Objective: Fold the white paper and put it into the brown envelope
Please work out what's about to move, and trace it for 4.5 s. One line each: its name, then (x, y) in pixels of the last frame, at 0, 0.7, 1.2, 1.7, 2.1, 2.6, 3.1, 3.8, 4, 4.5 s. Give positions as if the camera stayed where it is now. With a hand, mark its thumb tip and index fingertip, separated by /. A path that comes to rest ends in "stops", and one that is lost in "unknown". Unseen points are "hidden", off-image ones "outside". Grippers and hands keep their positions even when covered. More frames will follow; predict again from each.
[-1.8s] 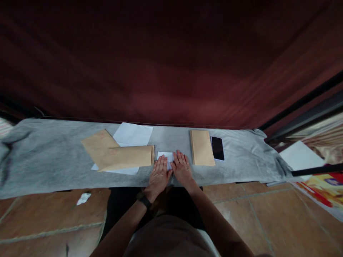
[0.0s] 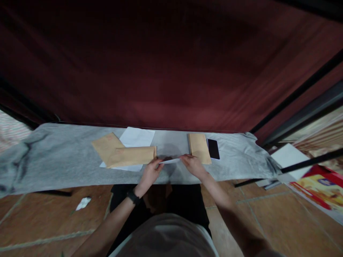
folded white paper: (171, 161) (174, 160) (175, 155) (175, 159) (175, 159) (175, 159) (173, 159) (174, 158) (174, 161) (173, 163)
left hand: (163, 164)/(164, 164) (165, 163)/(165, 169) (160, 160)/(160, 155) (173, 162)/(171, 153) (173, 163)/(169, 153) (170, 177)/(168, 167) (161, 174)/(169, 168) (164, 168)/(167, 169) (164, 158)/(165, 159) (162, 165)/(161, 156)
right hand: (182, 160)/(178, 160) (182, 154)/(179, 152) (182, 163)/(177, 161) (183, 171)/(177, 164) (182, 171)/(178, 164) (165, 164)/(162, 159) (172, 168)/(170, 160) (180, 169)/(176, 163) (185, 159)/(184, 161) (184, 159)/(184, 154)

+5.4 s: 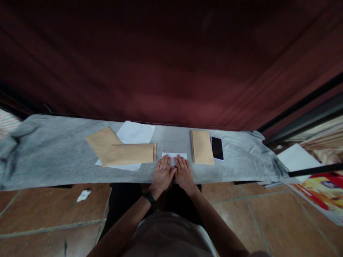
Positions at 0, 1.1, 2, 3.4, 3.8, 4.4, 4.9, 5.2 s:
brown envelope: (131, 153) (131, 153) (128, 155) (155, 170) (137, 166) (136, 161) stops
left hand: (173, 169)/(171, 158) (167, 178)/(168, 165) (145, 166)/(142, 146) (153, 176)/(162, 160) (138, 173)/(141, 153) (136, 171)/(140, 149) (138, 171)/(140, 149) (139, 169)/(139, 147)
right hand: (176, 169)/(174, 158) (173, 168)/(169, 160) (147, 155)/(146, 154) (173, 171)/(169, 168) (180, 167)/(187, 158) (184, 163)/(185, 163) (184, 161)/(183, 159) (184, 163)/(181, 163)

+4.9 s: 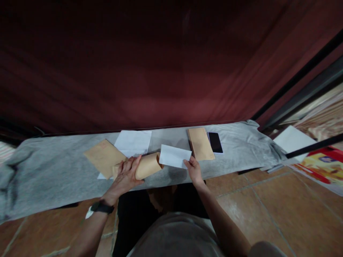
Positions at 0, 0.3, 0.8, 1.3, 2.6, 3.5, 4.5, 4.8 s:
folded white paper: (175, 157) (173, 162) (173, 162) (173, 165) hidden hidden hidden hidden
brown envelope: (139, 168) (137, 167) (141, 167) (151, 167) (160, 167) (170, 150) (167, 151) (166, 151)
left hand: (141, 178)/(140, 156) (142, 176)/(139, 155) (147, 177)/(143, 155) (152, 179)/(152, 155) (161, 179)/(163, 156) (156, 164)/(151, 160) (165, 166)/(161, 166) (164, 160)/(166, 156)
right hand: (184, 161)/(183, 159) (185, 163)/(182, 163) (183, 163)/(182, 166) (179, 164)/(179, 168) (179, 166)/(180, 166) (179, 165)/(181, 162) (177, 169)/(173, 164) (174, 172)/(171, 166)

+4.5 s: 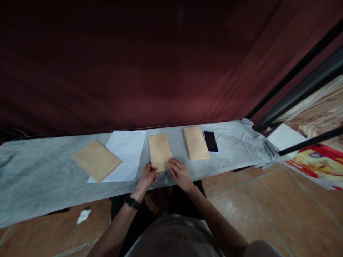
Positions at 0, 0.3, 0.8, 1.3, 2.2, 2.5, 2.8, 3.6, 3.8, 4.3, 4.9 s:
left hand: (159, 167)/(155, 167) (159, 161)/(160, 157) (169, 148)/(168, 140) (169, 159)/(171, 150) (165, 178)/(169, 169) (165, 178)/(170, 170) (165, 178)/(171, 170) (165, 176)/(168, 169) (168, 170)/(169, 161) (171, 150)/(170, 142) (161, 176)/(163, 165)
right hand: (172, 171)/(168, 165) (169, 174)/(166, 167) (169, 173)/(165, 166) (171, 173)/(166, 166) (165, 162)/(162, 155) (164, 151)/(163, 143) (164, 154)/(163, 144) (170, 179)/(167, 168) (170, 180)/(167, 170) (170, 178)/(166, 169) (173, 176)/(169, 170)

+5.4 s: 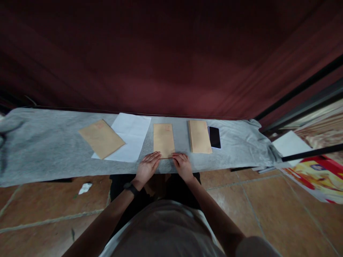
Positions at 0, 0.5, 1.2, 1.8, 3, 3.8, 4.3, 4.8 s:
left hand: (160, 162)/(163, 157) (159, 159)/(162, 156) (163, 165)/(167, 158) (161, 167)/(164, 156) (161, 161)/(163, 157) (164, 157)/(164, 159) (167, 157)/(170, 155) (172, 139)/(173, 131)
right hand: (173, 160)/(171, 158) (173, 156)/(172, 156) (174, 156)/(172, 155) (169, 166)/(167, 157) (174, 151)/(173, 150) (169, 162)/(164, 155) (168, 169)/(164, 161) (169, 168)/(165, 159)

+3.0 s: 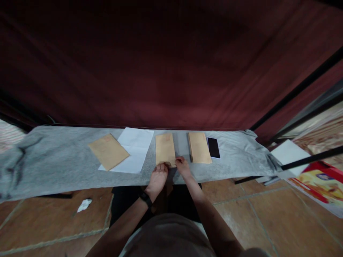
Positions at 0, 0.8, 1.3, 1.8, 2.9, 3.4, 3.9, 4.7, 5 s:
left hand: (163, 171)/(165, 168) (166, 167)/(166, 169) (169, 167)/(172, 165) (174, 149)/(174, 142) (172, 181)/(176, 168) (171, 184)/(174, 172) (171, 183)/(176, 172) (171, 184)/(174, 173) (167, 187)/(172, 173)
right hand: (176, 161)/(175, 160) (171, 171)/(166, 165) (170, 179)/(166, 171) (171, 178)/(167, 169) (175, 175)/(172, 169) (171, 167)/(166, 163) (170, 158)/(167, 151) (171, 168)/(170, 161) (171, 172)/(170, 163)

